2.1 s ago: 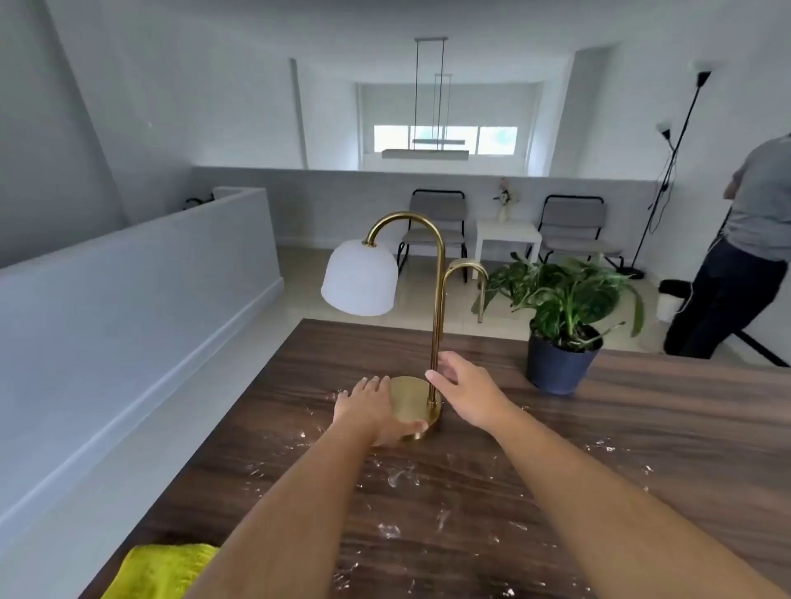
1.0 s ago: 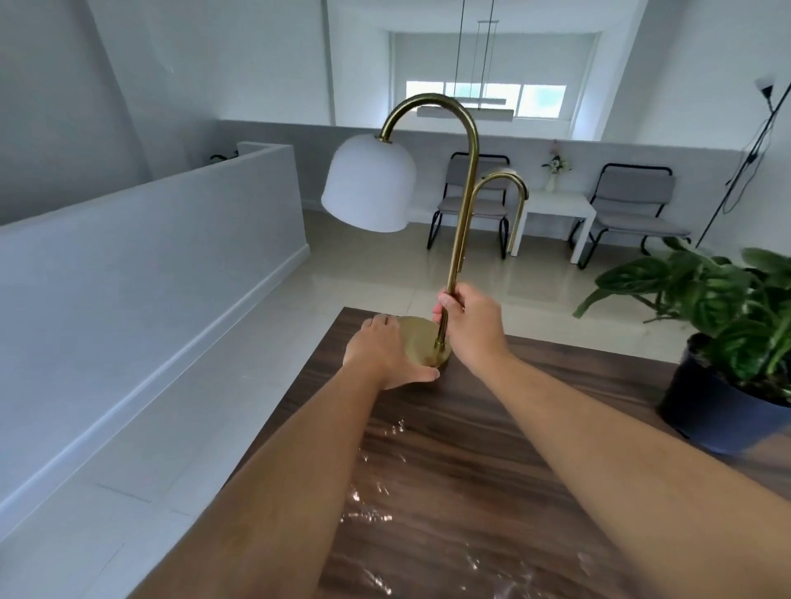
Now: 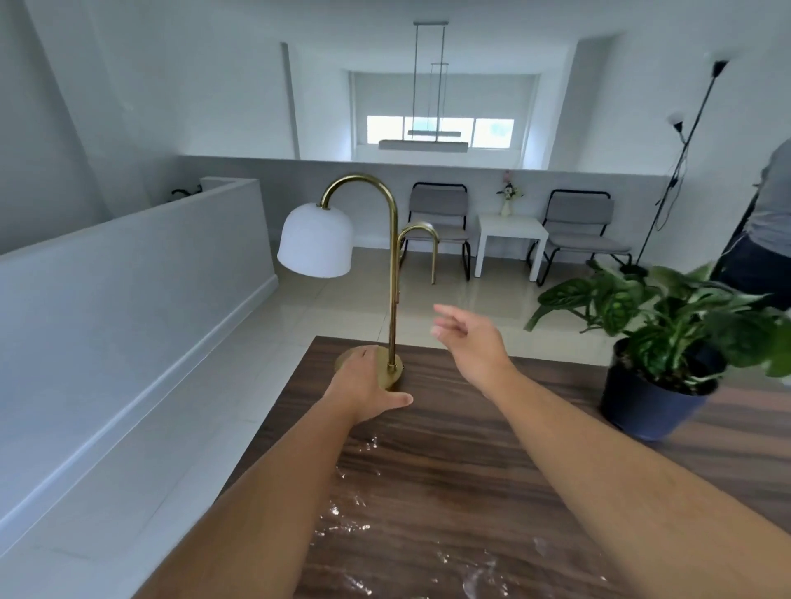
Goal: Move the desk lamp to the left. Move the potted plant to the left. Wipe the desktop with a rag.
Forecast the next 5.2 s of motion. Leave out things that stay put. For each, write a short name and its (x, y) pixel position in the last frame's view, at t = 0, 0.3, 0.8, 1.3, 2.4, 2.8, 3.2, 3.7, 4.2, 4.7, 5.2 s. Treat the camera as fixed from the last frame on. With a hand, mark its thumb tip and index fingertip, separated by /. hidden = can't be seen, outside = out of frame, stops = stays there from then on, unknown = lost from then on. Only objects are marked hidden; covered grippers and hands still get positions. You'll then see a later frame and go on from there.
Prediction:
leafy plant in dark blue pot: (661, 352) (661, 352) (661, 352) (652, 355) (473, 329) stops
yellow rag: outside outside outside outside outside outside outside outside (564, 516) (629, 537) (619, 491)
left hand: (414, 395)/(378, 345) (520, 443)/(476, 375) (672, 423)/(623, 360) (659, 411)/(626, 348) (459, 379)/(431, 336) (316, 461)/(289, 427) outside outside (559, 478)/(523, 476) (600, 473)/(570, 456) (518, 480)/(471, 426)
right hand: (433, 331)/(433, 305) (559, 397)/(566, 362) (705, 438)/(731, 396) (673, 419)/(684, 372) (487, 383)/(512, 339) (386, 485)/(393, 431) outside outside (637, 500)/(642, 497) (693, 518)/(684, 476) (607, 486)/(601, 438)

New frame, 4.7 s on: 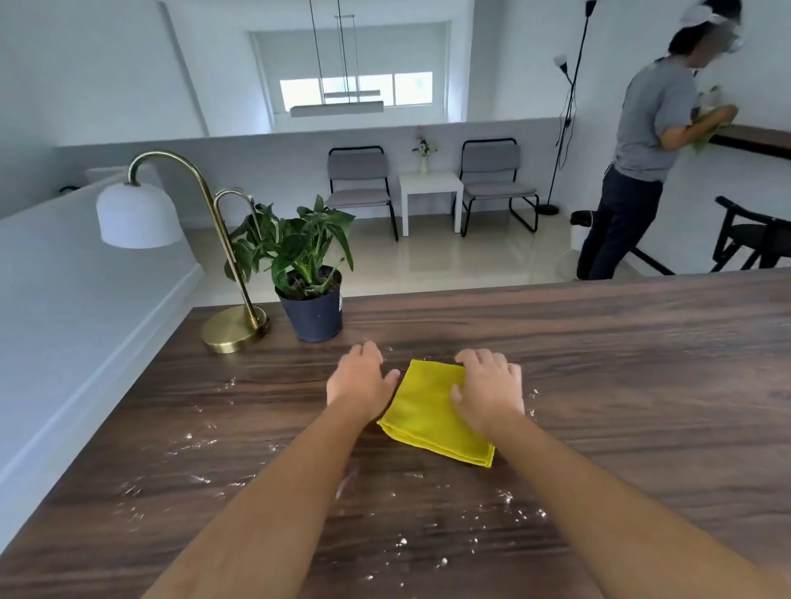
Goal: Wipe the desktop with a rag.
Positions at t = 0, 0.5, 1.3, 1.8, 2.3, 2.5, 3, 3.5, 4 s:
yellow rag: (440, 411) (442, 383) (400, 351) (434, 370) (381, 367) (379, 402) (532, 378) (566, 390) (451, 371)
left hand: (395, 366)/(377, 359) (345, 386)/(315, 356) (330, 385)/(315, 354) (324, 382)/(315, 355) (319, 375)/(314, 355) (318, 365)/(309, 353) (410, 390)/(391, 362) stops
right hand: (457, 382)/(459, 356) (413, 377)/(416, 344) (359, 348)/(368, 321) (397, 371)/(396, 337) (332, 370)/(342, 338) (337, 408)/(330, 374) (485, 368)/(502, 342) (523, 386)/(522, 352) (430, 372)/(418, 348)

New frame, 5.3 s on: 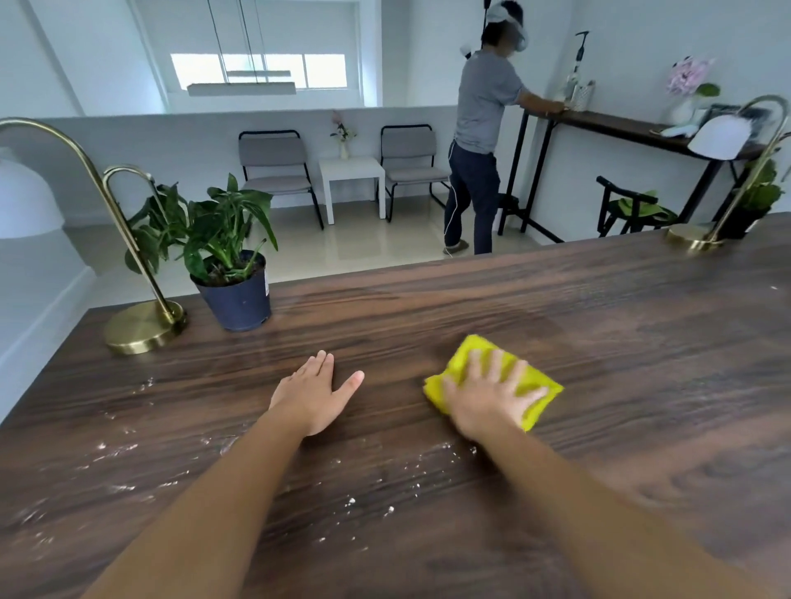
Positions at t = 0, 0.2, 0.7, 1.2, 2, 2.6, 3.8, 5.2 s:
yellow rag: (492, 385) (411, 430) (505, 440) (572, 452) (617, 511) (410, 469) outside (69, 570)
left hand: (357, 374)/(328, 352) (359, 372)/(331, 354) (351, 395)/(331, 370) (399, 436)/(379, 405) (349, 490)/(322, 450) outside outside outside
right hand: (447, 375)/(477, 349) (395, 444)/(370, 405) (454, 423)/(496, 395) (550, 449)/(541, 409) (556, 507)/(583, 457) (387, 483)/(377, 440) outside outside

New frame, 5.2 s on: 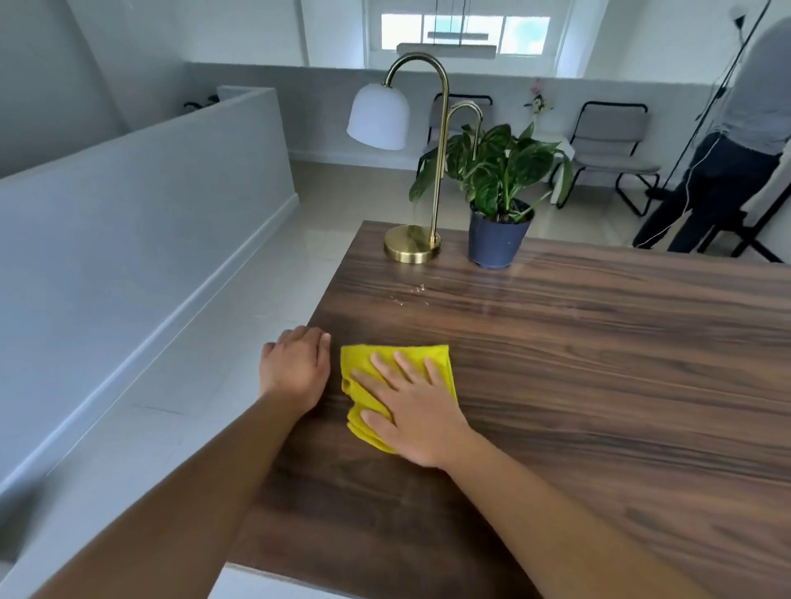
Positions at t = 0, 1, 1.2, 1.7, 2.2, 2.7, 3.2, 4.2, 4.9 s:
yellow rag: (398, 393) (417, 327) (510, 311) (434, 293) (368, 315) (379, 286) (355, 320) (522, 368) (429, 528)
left hand: (323, 334)/(322, 346) (352, 324)/(342, 306) (355, 322)/(343, 305) (335, 350)/(320, 324) (310, 360)/(291, 332) (312, 358)/(294, 333) (315, 357)/(293, 334) (324, 396)/(297, 366) (281, 493)/(245, 451)
right hand: (361, 413)/(355, 370) (405, 332)/(387, 314) (499, 313)/(482, 293) (400, 292)/(411, 271) (334, 325)/(330, 299) (349, 289)/(349, 268) (324, 328)/(316, 302) (499, 382)/(489, 346) (399, 578)/(361, 518)

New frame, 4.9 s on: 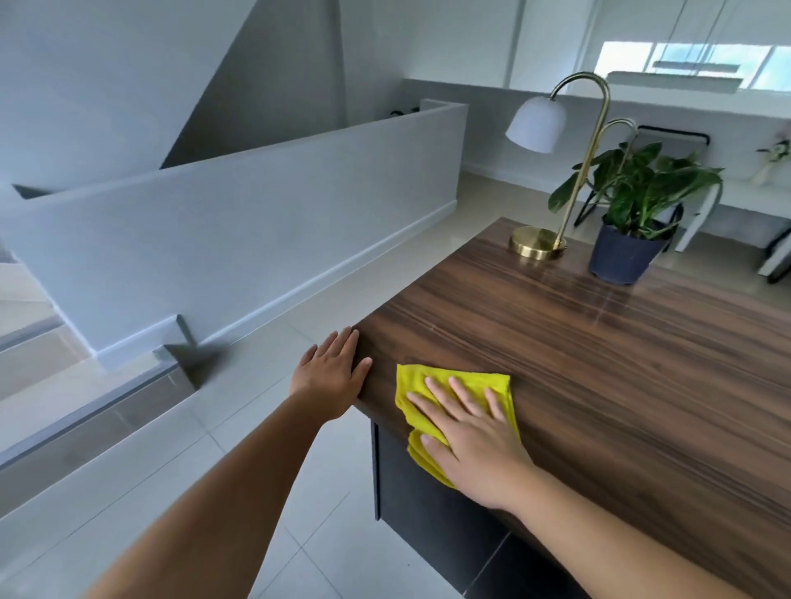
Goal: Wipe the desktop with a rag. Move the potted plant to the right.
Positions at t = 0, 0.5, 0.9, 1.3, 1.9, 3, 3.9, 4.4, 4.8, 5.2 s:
leafy plant in dark blue pot: (635, 216) (635, 216) (635, 216) (635, 216) (635, 216) (635, 216) (635, 216) (635, 216) (636, 219) (724, 238)
yellow rag: (455, 417) (435, 307) (464, 294) (412, 379) (520, 467) (648, 438) (653, 448) stops
left hand: (367, 356)/(354, 326) (368, 334)/(362, 306) (367, 334)/(360, 308) (358, 315)/(347, 294) (489, 358)/(468, 330) (580, 379)/(573, 353) (615, 278)/(595, 255) (616, 248)/(594, 215) (618, 246)/(613, 217) (703, 266)/(698, 232)
right hand: (421, 430)/(411, 385) (403, 300)/(404, 280) (427, 280)/(437, 266) (384, 382)/(374, 349) (512, 493)/(492, 435) (613, 437)/(635, 386) (704, 293)/(715, 275) (647, 250)/(689, 234) (635, 254)/(661, 232) (722, 277)/(757, 253)

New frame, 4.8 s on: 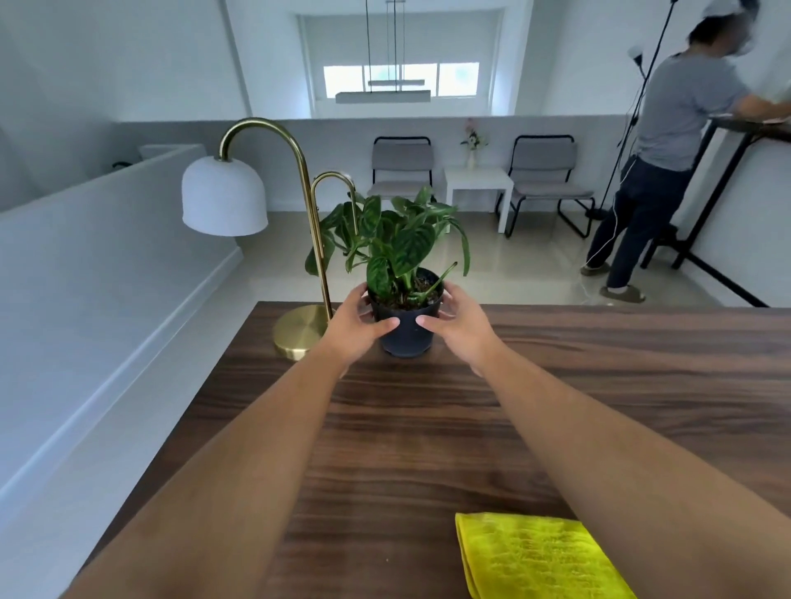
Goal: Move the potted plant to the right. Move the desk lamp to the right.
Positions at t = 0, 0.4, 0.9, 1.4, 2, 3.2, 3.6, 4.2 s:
brass desk lamp with white shade: (290, 238) (290, 238) (290, 238) (290, 238) (290, 238) (313, 233) (405, 255) (456, 281)
leafy plant in dark blue pot: (403, 275) (489, 278) (604, 316) (601, 322) stops
left hand: (397, 320)/(379, 281) (487, 325)/(465, 281) (614, 372)/(580, 316) (608, 358)/(538, 309) (410, 346)/(357, 300) (340, 365)/(294, 303) (430, 400)/(370, 324) (474, 417)/(411, 345)
right hand: (418, 320)/(432, 282) (508, 328)/(522, 286) (638, 377)/(647, 325) (648, 373)/(660, 341) (446, 385)/(447, 381) (342, 285)/(333, 280) (437, 310)/(423, 305) (480, 332)/(466, 325)

